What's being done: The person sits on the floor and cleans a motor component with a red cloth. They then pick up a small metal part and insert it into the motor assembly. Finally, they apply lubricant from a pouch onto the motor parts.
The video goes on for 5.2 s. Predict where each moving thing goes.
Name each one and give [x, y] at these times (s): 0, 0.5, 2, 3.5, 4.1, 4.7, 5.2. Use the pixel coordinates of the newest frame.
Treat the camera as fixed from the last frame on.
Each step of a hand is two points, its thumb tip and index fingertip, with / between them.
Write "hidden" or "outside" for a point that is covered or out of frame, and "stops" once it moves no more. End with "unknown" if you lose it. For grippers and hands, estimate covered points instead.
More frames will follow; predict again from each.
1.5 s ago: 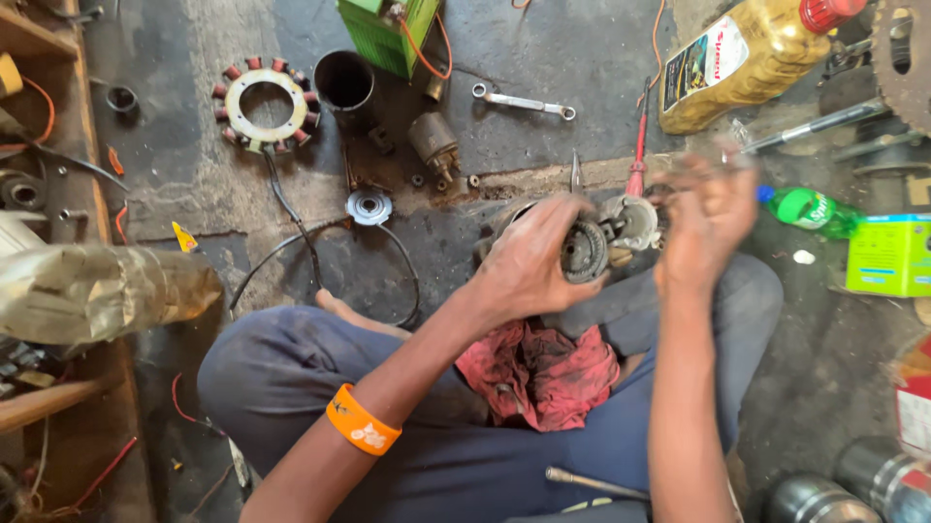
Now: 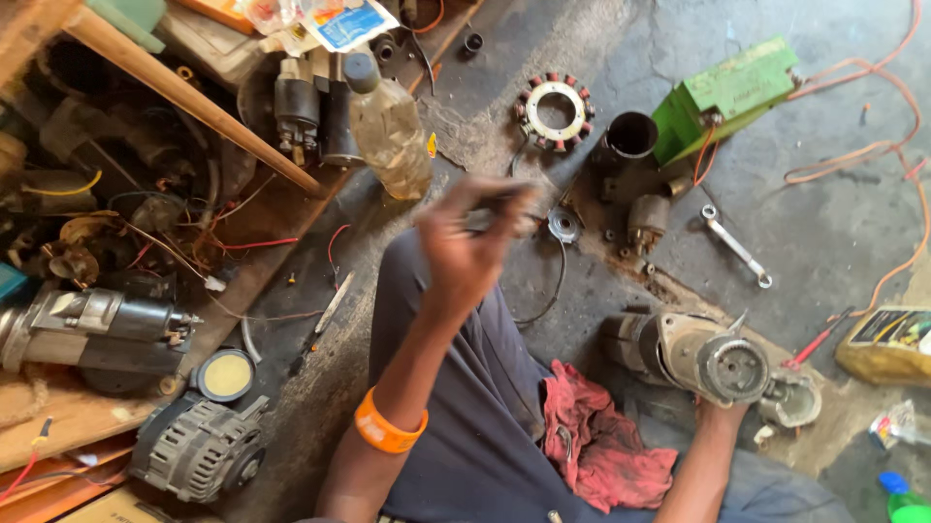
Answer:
grey metal starter motor assembly: [691, 359] [694, 356] [688, 361] [675, 370] stops
yellow and white grease pouch: hidden hidden hidden [559, 362] hidden hidden [303, 80]
left hand: [528, 194]/[526, 187] [321, 20]/[318, 20] outside [542, 414]/[538, 376] [284, 70]/[247, 43] [274, 56]/[269, 74] [280, 148]/[248, 127]
right hand: [724, 346]/[726, 341] [731, 348]/[720, 342] [737, 343]/[716, 330] [603, 475]/[587, 446] [651, 484]/[639, 464] [627, 491]/[615, 473] [621, 487]/[610, 468]

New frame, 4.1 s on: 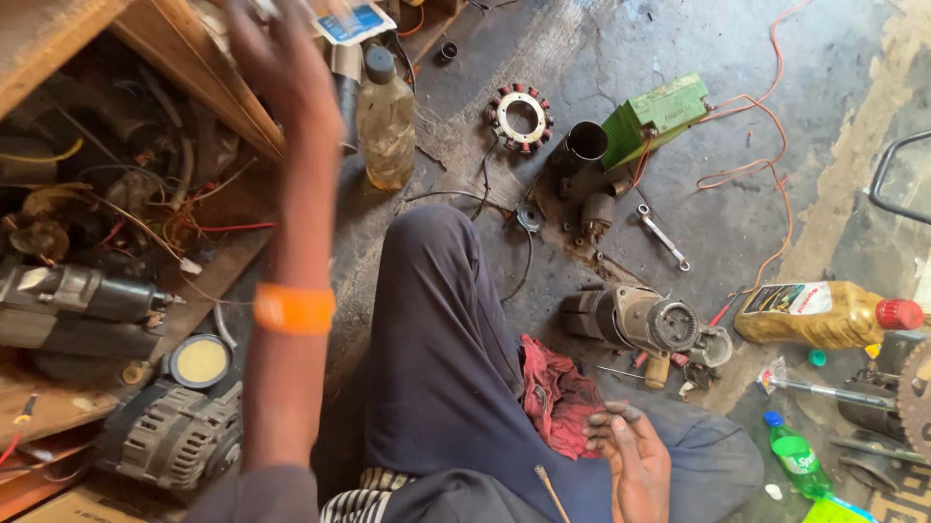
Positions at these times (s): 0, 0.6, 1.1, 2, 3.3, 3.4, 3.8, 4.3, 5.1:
blue and white grease pouch: [354, 22] [354, 22] [354, 22] [354, 22] [423, 89] [455, 107] [648, 217] [662, 254] [657, 315]
yellow and white grease pouch: hidden hidden [298, 38] outside [303, 15] [303, 15] [303, 15] hidden hidden
clear plastic bag with red print: outside outside outside outside [411, 47] [411, 55] [442, 85] stops
left hand: [301, 19]/outside [266, 11]/[257, 30] [293, 95]/[260, 73] [297, 25]/[277, 6] [462, 94]/[453, 83] [490, 81]/[486, 69] [638, 198]/[643, 193] [644, 220]/[650, 221] [646, 311]/[663, 293]
right hand: [618, 421]/[607, 406] [596, 431]/[584, 418] [592, 425]/[582, 411] [609, 403]/[597, 386] [598, 427]/[587, 413] [594, 423]/[584, 409] [657, 369]/[645, 336] [704, 350]/[685, 329] [670, 346]/[699, 344]

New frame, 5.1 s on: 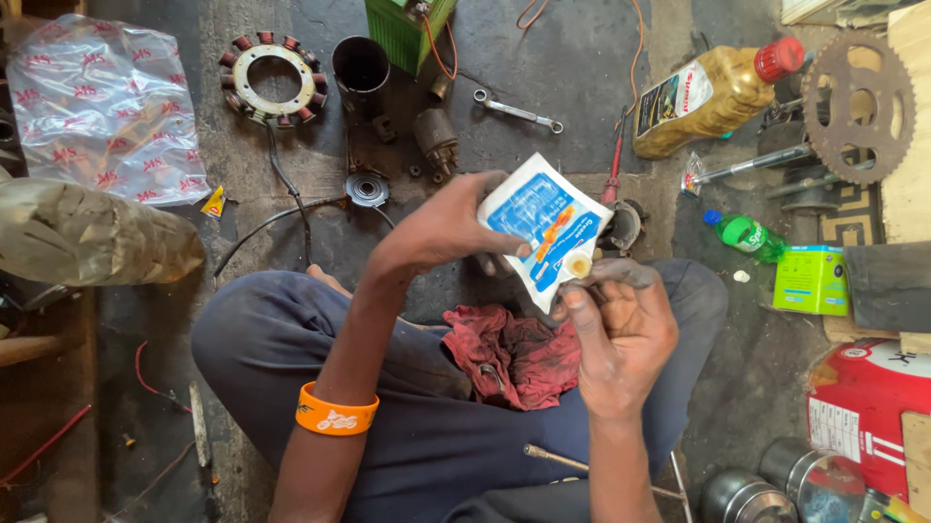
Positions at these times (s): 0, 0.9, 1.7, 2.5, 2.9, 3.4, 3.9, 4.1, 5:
blue and white grease pouch: [544, 228] [539, 388] [537, 364] [533, 354] [532, 356] [531, 352] [526, 354] [524, 353] [514, 347]
left hand: [529, 252]/[535, 204] [552, 343]/[550, 322] [556, 326]/[559, 309] [559, 327]/[561, 308] [559, 328]/[559, 307] [568, 319]/[569, 303] [577, 322]/[583, 307] [576, 321]/[581, 306] [565, 315]/[570, 300]
right hand: [573, 289]/[599, 269] [570, 358]/[576, 330] [571, 330]/[568, 322] [569, 327]/[570, 323] [570, 330]/[571, 327] [589, 335]/[610, 286] [597, 326]/[609, 286] [596, 328]/[606, 289] [578, 342]/[593, 287]

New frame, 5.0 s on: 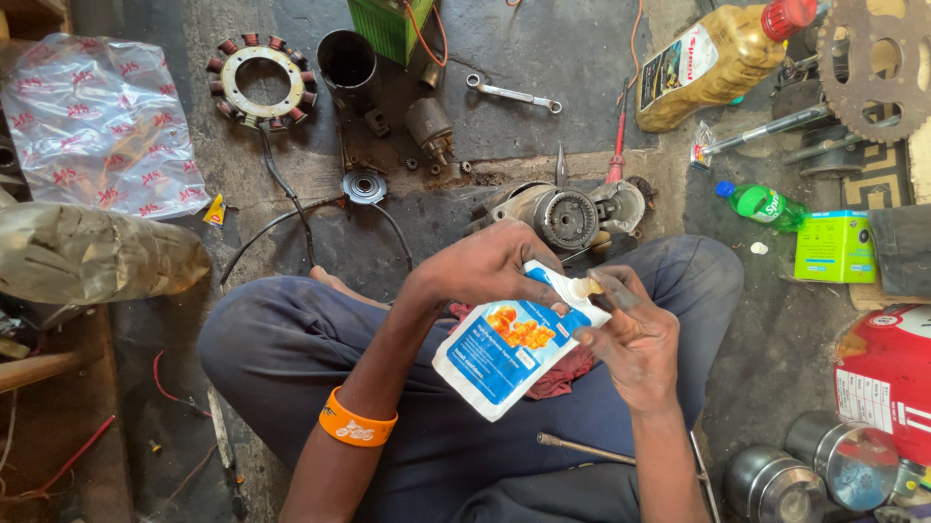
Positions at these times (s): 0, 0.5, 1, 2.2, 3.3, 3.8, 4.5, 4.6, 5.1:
blue and white grease pouch: [512, 343] [467, 234] [465, 227] [457, 219] stops
left hand: [560, 310]/[566, 293] [484, 187]/[485, 179] [480, 180]/[480, 170] [475, 173]/[469, 155] [474, 175]/[469, 154] [475, 176]/[466, 156] [473, 174]/[467, 155] stops
right hand: [576, 335]/[590, 278] [573, 290]/[594, 229] [574, 269]/[593, 222] [566, 253]/[579, 201] [591, 260]/[595, 217] [591, 274]/[596, 235] [578, 269]/[583, 227] [579, 272]/[582, 227] [573, 263]/[578, 202]

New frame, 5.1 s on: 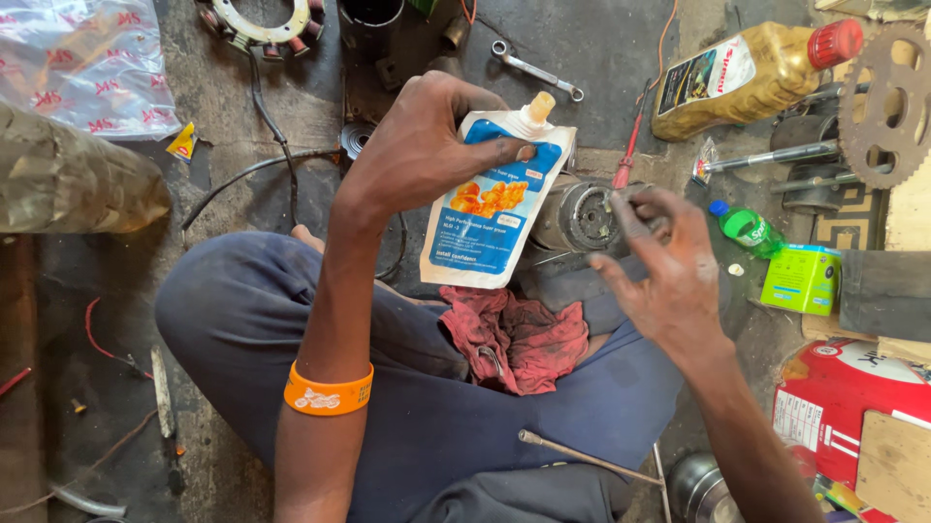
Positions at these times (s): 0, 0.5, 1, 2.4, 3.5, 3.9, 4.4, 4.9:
blue and white grease pouch: [492, 199] [490, 198] [493, 195] [493, 193] [420, 182] [420, 195] [307, 101] [88, 381]
stained red cloth: [514, 338] [514, 338] [514, 338] [514, 338] [514, 338] [502, 329] [503, 331] [507, 317]
left hand: [524, 147]/[518, 123] [520, 147]/[516, 122] [519, 146]/[514, 121] [509, 146]/[500, 117] [406, 155]/[418, 140] [401, 165]/[406, 156] [250, 65]/[228, 23] outside
right hand: [595, 262]/[617, 199] [572, 277]/[595, 207] [582, 260]/[598, 204] [615, 292]/[611, 220] [564, 337]/[537, 301] [490, 359]/[497, 355] [497, 353]/[504, 355] [492, 341]/[491, 336]

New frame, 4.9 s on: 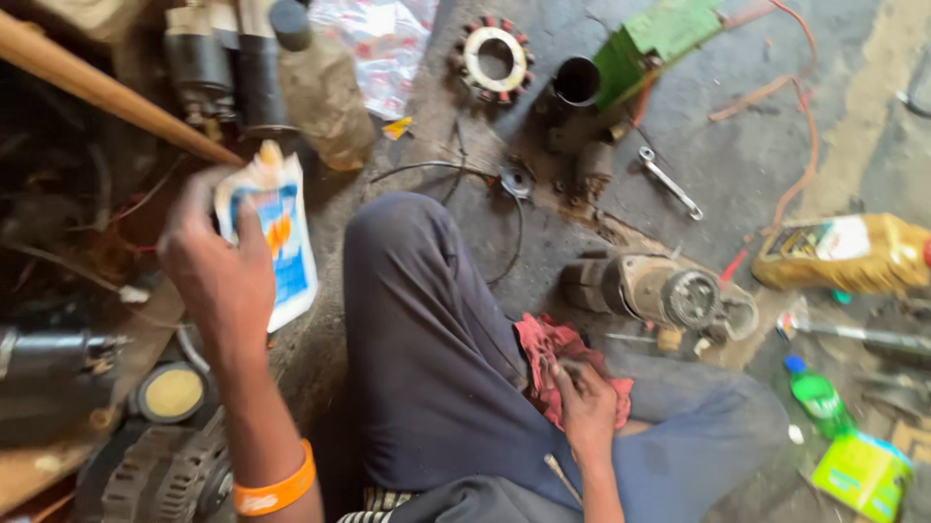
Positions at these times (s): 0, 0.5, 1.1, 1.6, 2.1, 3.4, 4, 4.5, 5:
stained red cloth: [564, 370] [556, 369] [540, 388] stops
small metal gear: hidden hidden hidden hidden hidden [736, 268] [730, 280] [714, 281] [692, 288]
small metal gear: hidden hidden hidden hidden hidden hidden [648, 167] [708, 224] [690, 171]
left hand: [255, 197]/[242, 181] [556, 115]/[545, 78] [578, 145]/[579, 125] [575, 188]/[574, 144] [567, 177]/[568, 170] [596, 175]/[606, 157] [649, 192]/[657, 170] [723, 248]/[734, 232] [724, 177]/[708, 179]
right hand: [553, 370]/[554, 367] [543, 365]/[555, 371] [544, 198]/[568, 186] [555, 203]/[574, 186] [546, 220]/[575, 197] [740, 284]/[745, 261] [751, 304]/[749, 266] [704, 296]/[733, 271] [686, 306]/[711, 278]

